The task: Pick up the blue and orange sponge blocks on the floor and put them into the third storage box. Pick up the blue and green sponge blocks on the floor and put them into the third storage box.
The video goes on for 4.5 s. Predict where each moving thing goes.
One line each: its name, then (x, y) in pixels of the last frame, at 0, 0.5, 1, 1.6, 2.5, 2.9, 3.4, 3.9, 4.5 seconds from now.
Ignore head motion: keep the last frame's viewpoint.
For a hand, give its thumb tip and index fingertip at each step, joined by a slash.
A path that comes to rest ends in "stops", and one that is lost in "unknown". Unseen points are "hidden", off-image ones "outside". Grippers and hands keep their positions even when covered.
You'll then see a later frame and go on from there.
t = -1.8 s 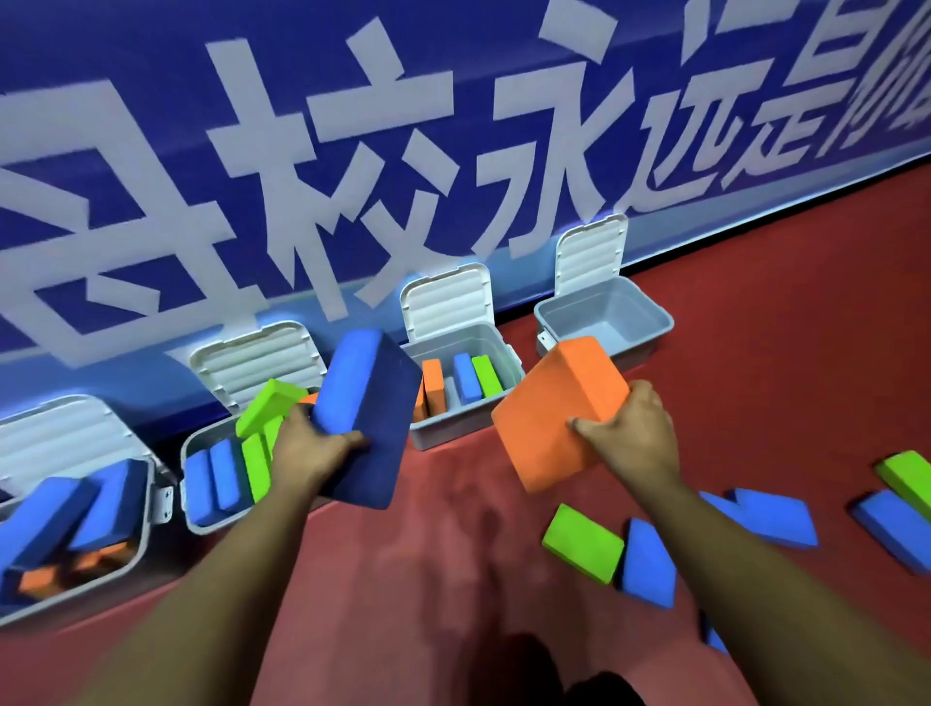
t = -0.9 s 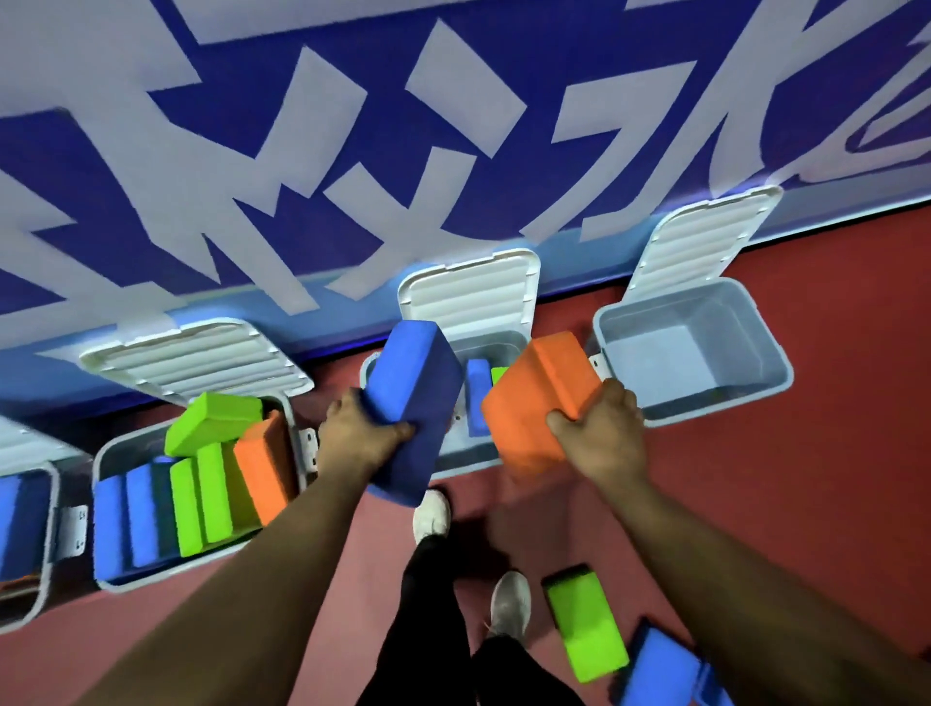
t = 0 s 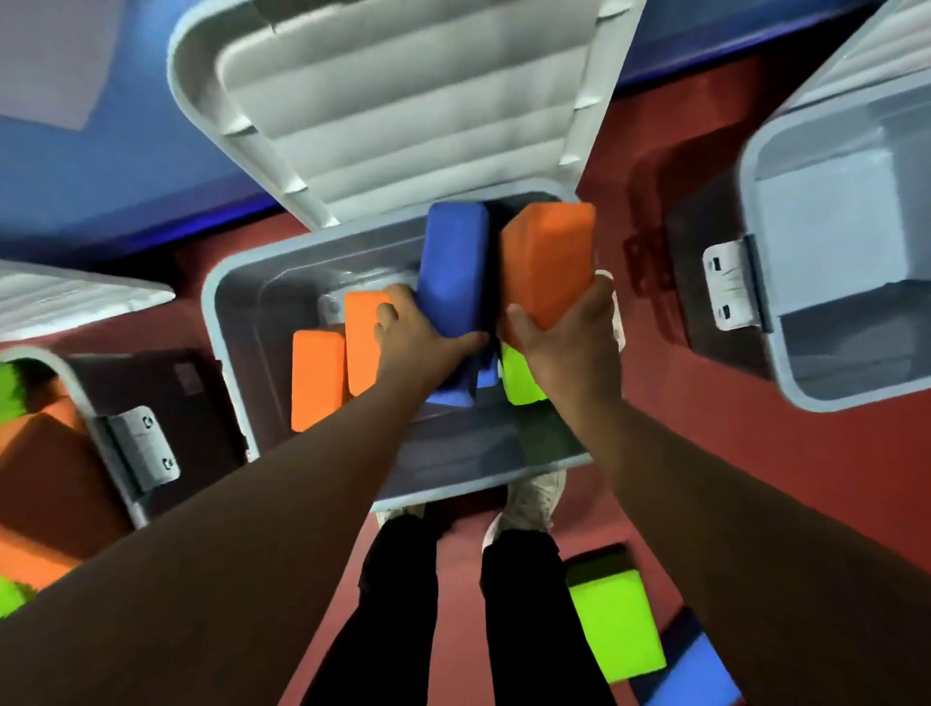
blue sponge block: (454, 296) (476, 304) (473, 316) stops
orange sponge block: (548, 266) (537, 242) (535, 268) stops
left hand: (486, 337)/(420, 305) (474, 320)/(455, 313) (393, 9)/(350, 42) unknown
right hand: (510, 299)/(596, 271) (551, 249)/(583, 235) outside unknown

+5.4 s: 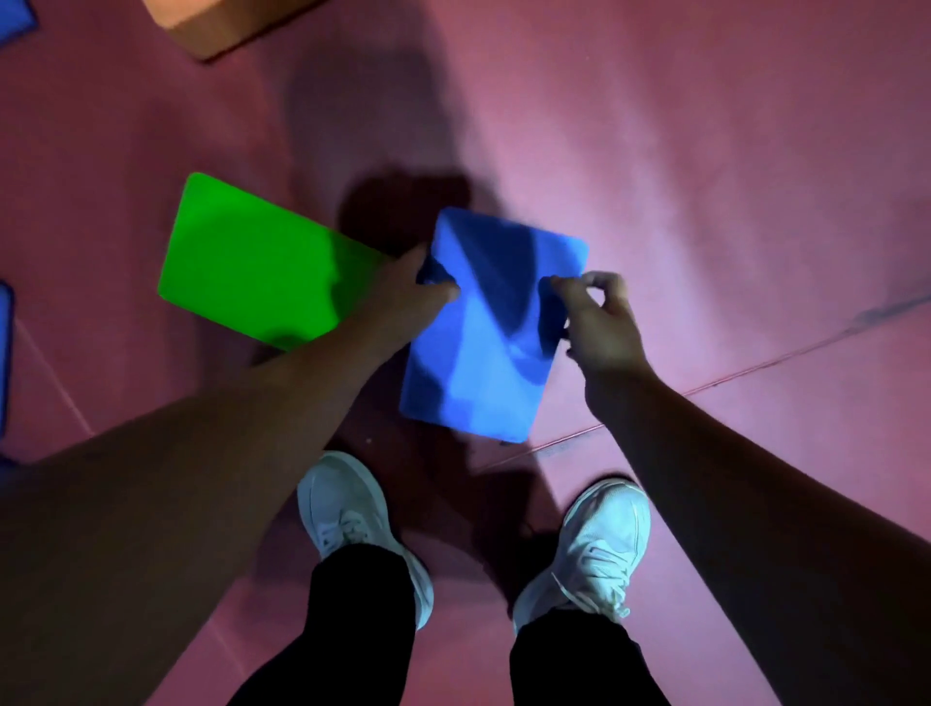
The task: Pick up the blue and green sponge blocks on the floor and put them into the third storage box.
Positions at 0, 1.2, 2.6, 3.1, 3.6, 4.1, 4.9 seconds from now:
blue sponge block: (492, 323) (134, 380) hidden hidden hidden hidden hidden
green sponge block: (269, 265) (249, 296) hidden hidden hidden hidden hidden
left hand: (459, 291)/(457, 270) (115, 374)/(40, 370) unknown
right hand: (549, 278)/(570, 288) (288, 326)/(318, 273) unknown

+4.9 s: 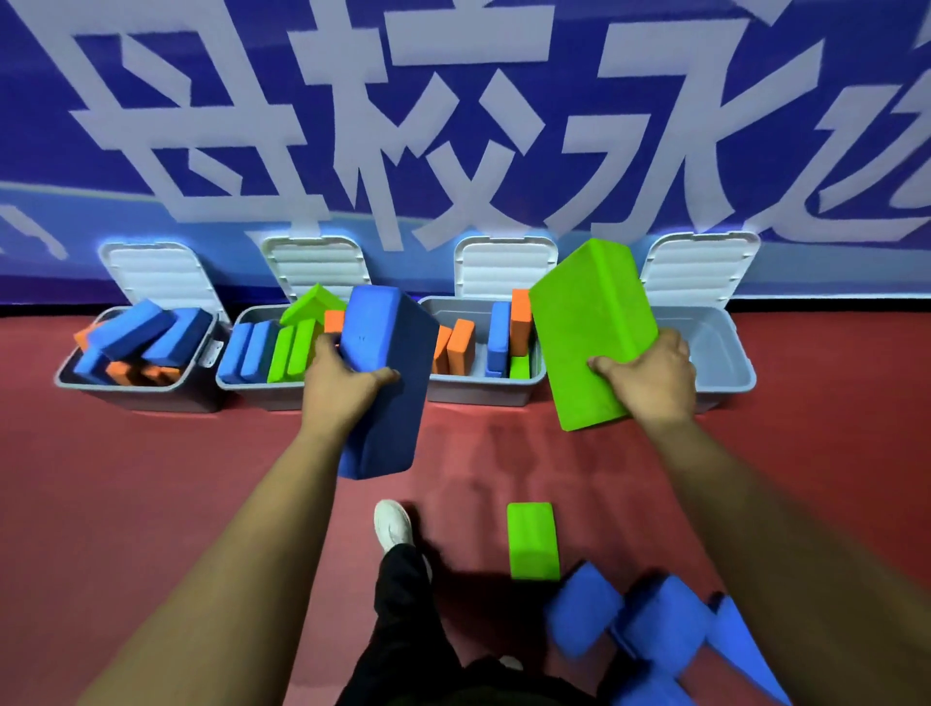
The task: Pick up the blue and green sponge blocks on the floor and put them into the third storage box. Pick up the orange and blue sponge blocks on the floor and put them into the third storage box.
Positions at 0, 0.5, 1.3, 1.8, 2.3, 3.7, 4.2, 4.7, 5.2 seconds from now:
blue sponge block: (386, 381) (397, 214) (440, 272) (464, 299) (455, 293) (432, 350) hidden hidden hidden
green sponge block: (594, 333) (511, 214) (475, 272) (482, 294) (477, 295) (481, 331) hidden hidden hidden
left hand: (397, 371)/(351, 339) (409, 221)/(386, 202) (448, 288)/(430, 280) (466, 310)/(456, 306) (454, 293)/(446, 296) (573, 554)/(556, 549) outside outside unknown
right hand: (592, 358)/(652, 345) (522, 254)/(568, 251) (477, 292)/(501, 293) (478, 313)/(492, 309) (488, 309)/(505, 312) outside outside outside unknown

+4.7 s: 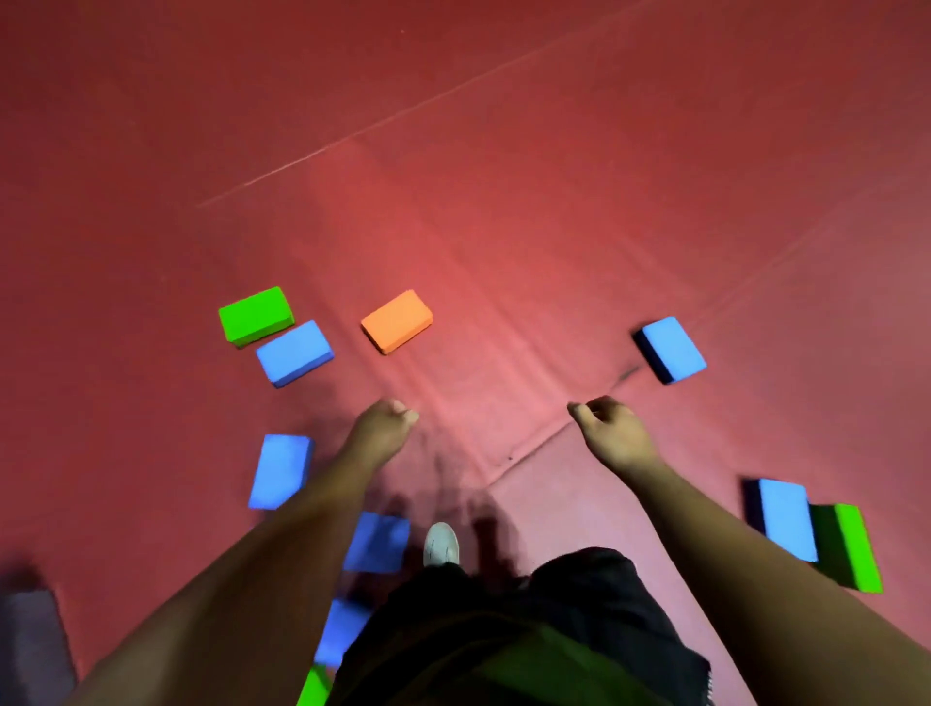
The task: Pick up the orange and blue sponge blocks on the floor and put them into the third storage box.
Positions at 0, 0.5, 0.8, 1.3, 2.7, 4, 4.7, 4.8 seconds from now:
orange sponge block: (397, 320) (397, 320) (397, 320) (397, 320) (389, 321) (315, 376) (191, 305) (172, 275)
blue sponge block: (294, 352) (294, 352) (294, 352) (294, 352) (294, 352) (293, 359) (152, 279) (128, 253)
left hand: (411, 416)/(403, 435) (475, 255)/(480, 259) (421, 236)/(421, 261) (345, 188)/(350, 193) (377, 330)/(385, 334) (313, 365)/(318, 384) (189, 288)/(192, 314) (169, 253)/(177, 286)
right hand: (571, 404)/(583, 416) (605, 234)/(613, 250) (508, 158)/(519, 173) (393, 120)/(405, 130) (375, 307)/(386, 311) (306, 343)/(302, 337) (158, 247)/(142, 238) (141, 216)/(117, 209)

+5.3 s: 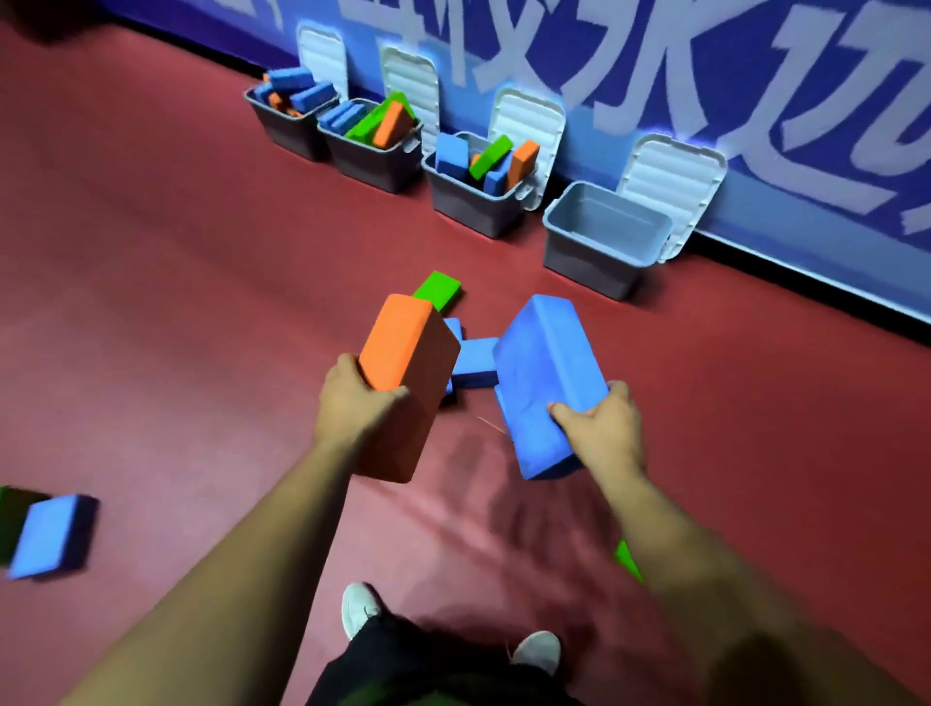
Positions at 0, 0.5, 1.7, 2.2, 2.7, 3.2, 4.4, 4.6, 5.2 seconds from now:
orange sponge block: (404, 386) (275, 347) (243, 127) (303, 43) (352, 38) (431, 37) (470, 140) (469, 135) (454, 140)
blue sponge block: (550, 386) (434, 345) (332, 134) (368, 75) (410, 38) (472, 36) (475, 127) stops
left hand: (408, 386)/(371, 377) (253, 344)/(224, 332) (226, 100)/(206, 98) (287, 15)/(280, 14) (345, 7)/(333, 7) (428, 2)/(420, 11) (471, 113)/(473, 117) (472, 106)/(470, 117) (485, 32)/(486, 38)
right hand: (552, 405)/(601, 395) (391, 354)/(443, 340) (303, 107)/(336, 106) (341, 49)/(368, 52) (396, 17)/(419, 22) (462, 18)/(478, 26) (477, 112)/(490, 126) (481, 115)/(491, 125) (517, 50)/(527, 62)

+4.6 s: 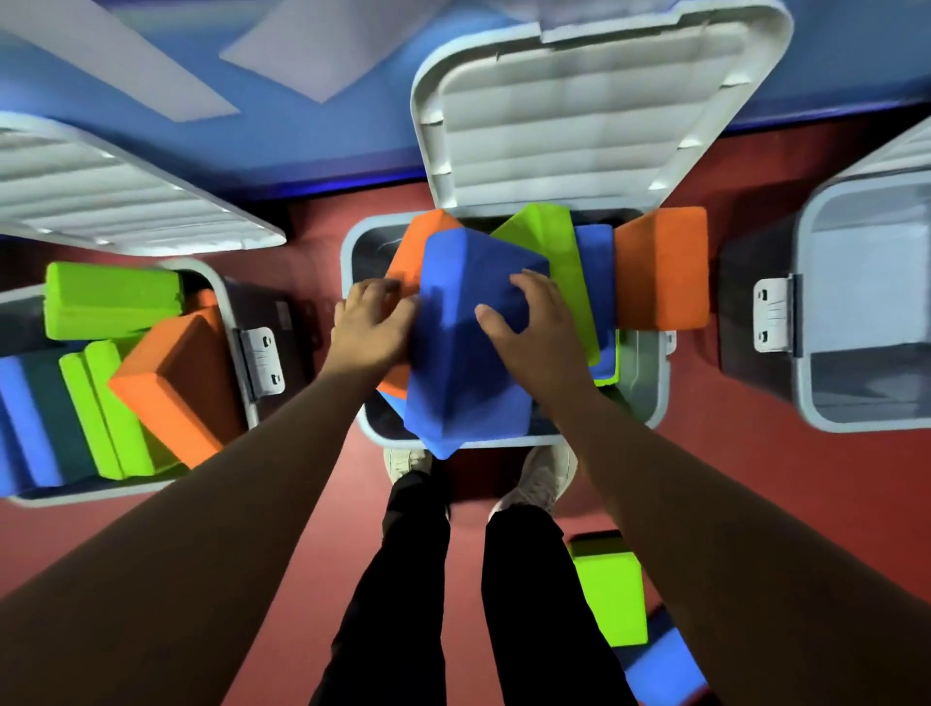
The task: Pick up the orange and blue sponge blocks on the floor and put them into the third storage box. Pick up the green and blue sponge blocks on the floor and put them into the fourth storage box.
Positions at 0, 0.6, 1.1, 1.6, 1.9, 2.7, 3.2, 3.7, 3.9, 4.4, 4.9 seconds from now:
orange sponge block: (412, 284) (392, 340) (392, 340) (392, 340) (392, 340) (392, 340) hidden hidden hidden hidden hidden
green sponge block: (610, 595) (610, 595) (610, 595) (610, 595) (610, 595) (610, 595) (610, 595) (606, 592) (629, 614) (677, 632) (637, 606)
left hand: (413, 295)/(405, 283) (360, 130)/(353, 113) unknown
right hand: (480, 310)/(514, 283) outside unknown

